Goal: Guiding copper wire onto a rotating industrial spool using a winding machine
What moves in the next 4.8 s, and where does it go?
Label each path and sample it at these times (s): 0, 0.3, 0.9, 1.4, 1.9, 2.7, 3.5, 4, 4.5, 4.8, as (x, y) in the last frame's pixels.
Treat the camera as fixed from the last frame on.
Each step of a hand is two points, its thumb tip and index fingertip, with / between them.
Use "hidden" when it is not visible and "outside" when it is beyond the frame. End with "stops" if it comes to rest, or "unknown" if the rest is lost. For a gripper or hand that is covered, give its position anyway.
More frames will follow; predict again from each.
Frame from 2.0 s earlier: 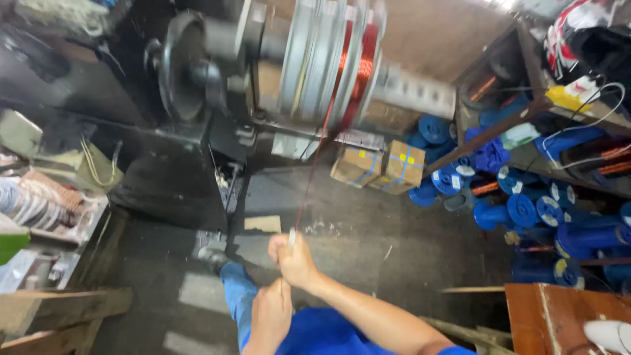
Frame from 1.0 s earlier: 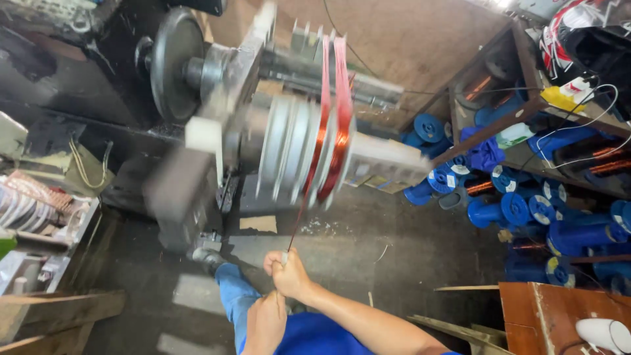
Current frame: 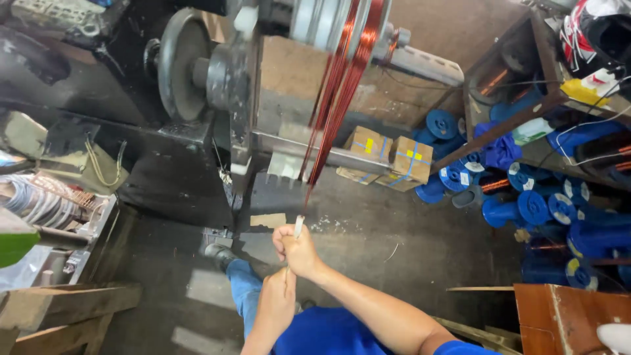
white wire guide tube: (298, 230) (289, 254) (288, 242) (295, 244) (285, 259) (285, 236) (287, 250) (283, 262) (281, 262) (284, 267)
copper wire strand: (306, 200) (298, 230) (295, 217) (306, 198) (293, 233) (293, 213) (296, 209) (292, 224) (289, 234) (291, 230)
left hand: (291, 268)/(288, 290) (285, 283)/(286, 300) (284, 279)/(284, 296) (285, 287)/(284, 307) (282, 291)/(283, 301) (280, 276)/(280, 289) (282, 288)/(281, 305) (280, 294)/(280, 308) (278, 296)/(277, 311) (283, 303)/(282, 319)
right hand: (283, 244)/(281, 252) (282, 262)/(277, 269) (278, 255)/(274, 262) (277, 259)/(277, 268) (280, 267)/(275, 273) (277, 250)/(273, 257) (278, 264)/(277, 273) (280, 275)/(272, 278) (277, 275)/(271, 279) (280, 280)/(275, 286)

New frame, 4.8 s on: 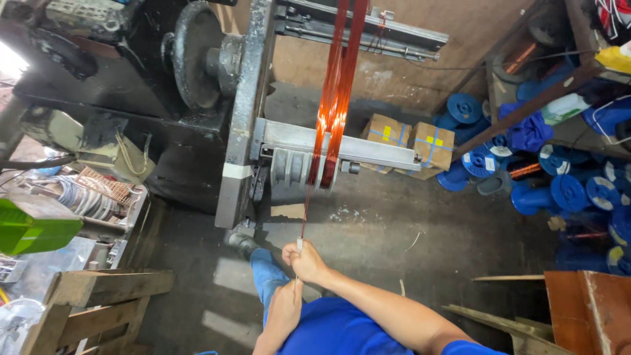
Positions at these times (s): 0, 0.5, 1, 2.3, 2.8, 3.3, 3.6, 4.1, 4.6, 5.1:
white wire guide tube: (300, 247) (300, 237) (311, 200) (311, 201) (302, 231) (314, 202) (304, 229) (317, 197) (302, 234) (306, 222)
copper wire strand: (306, 212) (309, 199) (317, 163) (315, 174) (309, 207) (323, 163) (313, 194) (325, 155) (309, 208) (310, 197)
left hand: (300, 280)/(299, 296) (296, 280)/(291, 303) (306, 247)/(298, 276) (304, 240)/(301, 268) (299, 262)/(301, 280) (308, 247)/(300, 274) (300, 261)/(303, 279) (306, 245)/(302, 277) (303, 266)/(294, 285) (304, 261)/(299, 285)
right hand: (295, 259)/(291, 264) (286, 254)/(287, 262) (293, 219)/(292, 225) (298, 214)/(292, 222) (297, 239)/(291, 245) (294, 215)/(295, 226) (295, 234)/(291, 242) (289, 206)/(292, 223) (293, 240)/(290, 250) (296, 237)/(291, 243)

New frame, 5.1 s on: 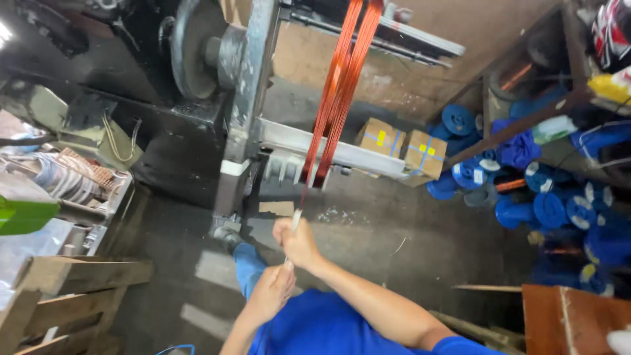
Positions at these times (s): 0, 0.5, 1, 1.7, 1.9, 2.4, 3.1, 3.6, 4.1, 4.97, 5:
white wire guide tube: (296, 222) (302, 210) (301, 207) (292, 232) (299, 217) (303, 212) (296, 228) (292, 228) (291, 235) (295, 242) (297, 241)
copper wire strand: (303, 197) (309, 183) (309, 181) (302, 201) (311, 179) (314, 176) (304, 203) (302, 203) (300, 207) (313, 198) (315, 193)
left hand: (291, 261)/(284, 286) (291, 252)/(288, 281) (291, 252)/(287, 283) (285, 268)/(285, 284) (288, 260)/(285, 283) (289, 259)/(286, 277) (288, 264)/(287, 280) (284, 265)/(284, 280) (285, 270)/(284, 285) (288, 279)/(287, 290) (289, 278)/(287, 291)
right hand: (285, 237)/(279, 243) (284, 224)/(281, 231) (284, 221)/(281, 232) (284, 241)/(279, 248) (282, 224)/(280, 238) (283, 220)/(281, 235) (286, 239)/(281, 244) (282, 238)/(279, 245) (284, 246)/(279, 251) (287, 252)/(283, 258) (288, 251)/(282, 258)

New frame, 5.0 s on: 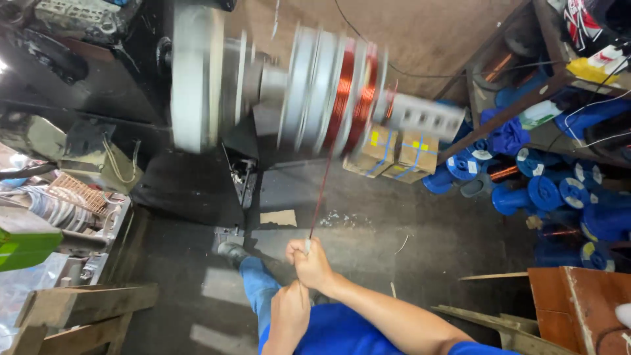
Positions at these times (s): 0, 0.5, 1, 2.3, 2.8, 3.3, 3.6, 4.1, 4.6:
white wire guide tube: (307, 247) (303, 234) (292, 271) hidden hidden (291, 305) (296, 283) (297, 264) (305, 229)
copper wire strand: (319, 197) (310, 206) (308, 220) (323, 233) (310, 266) (311, 208) (309, 208) (307, 209) (316, 189)
left hand: (302, 284)/(302, 298) (301, 269)/(301, 284) (292, 296)/(292, 307) unknown
right hand: (299, 258)/(295, 265) (298, 246)/(293, 252) (287, 272)/(284, 274) (351, 126)/(322, 134) (334, 160)/(313, 176) (313, 214)/(304, 228) (305, 251)/(296, 272) (289, 270)/(272, 267) (296, 232)/(293, 246)

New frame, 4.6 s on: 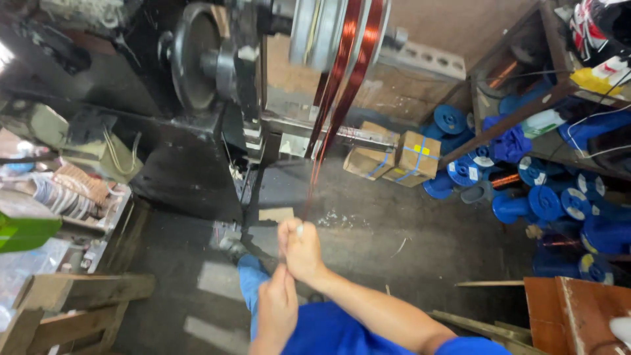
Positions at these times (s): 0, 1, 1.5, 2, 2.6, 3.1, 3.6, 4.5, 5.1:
white wire guide tube: (299, 232) (307, 221) (299, 232) (298, 230) (295, 232) (293, 236) (296, 232) (293, 232) (293, 240)
copper wire strand: (312, 192) (318, 187) (309, 201) (314, 184) (313, 187) (306, 199) (302, 210) (300, 211) (307, 194)
left hand: (288, 274)/(290, 284) (303, 261)/(306, 279) (297, 270)/(301, 288) (294, 269)/(301, 288) (291, 269)/(297, 288) (287, 267)/(293, 283) (293, 262)/(297, 274) (290, 262)/(295, 274) (290, 274)/(293, 290)
right hand: (289, 234)/(285, 248) (295, 232)/(292, 238) (290, 245)/(287, 249) (286, 243)/(285, 248) (287, 243)/(281, 250) (285, 245)/(281, 251) (291, 240)/(287, 246) (288, 242)/(282, 247) (283, 250)/(280, 257)

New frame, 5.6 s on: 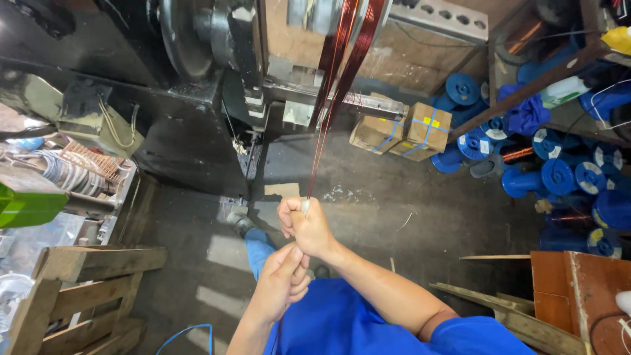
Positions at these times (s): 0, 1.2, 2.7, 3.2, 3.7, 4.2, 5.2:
white wire guide tube: (305, 207) (306, 199) (300, 198) (302, 193) (304, 199) stops
copper wire strand: (317, 166) (314, 167) (310, 160) (309, 171) (315, 160) (308, 182) (315, 165)
left hand: (301, 247)/(304, 265) (299, 236)/(303, 256) (295, 237)/(300, 257) (297, 228)/(301, 246) (297, 234)/(301, 252) (297, 231)/(300, 248) (300, 233)/(305, 252)
right hand: (291, 220)/(292, 227) (292, 212)/(291, 218) (288, 213)/(287, 218) (293, 204)/(289, 211) (293, 210)/(291, 216) stops

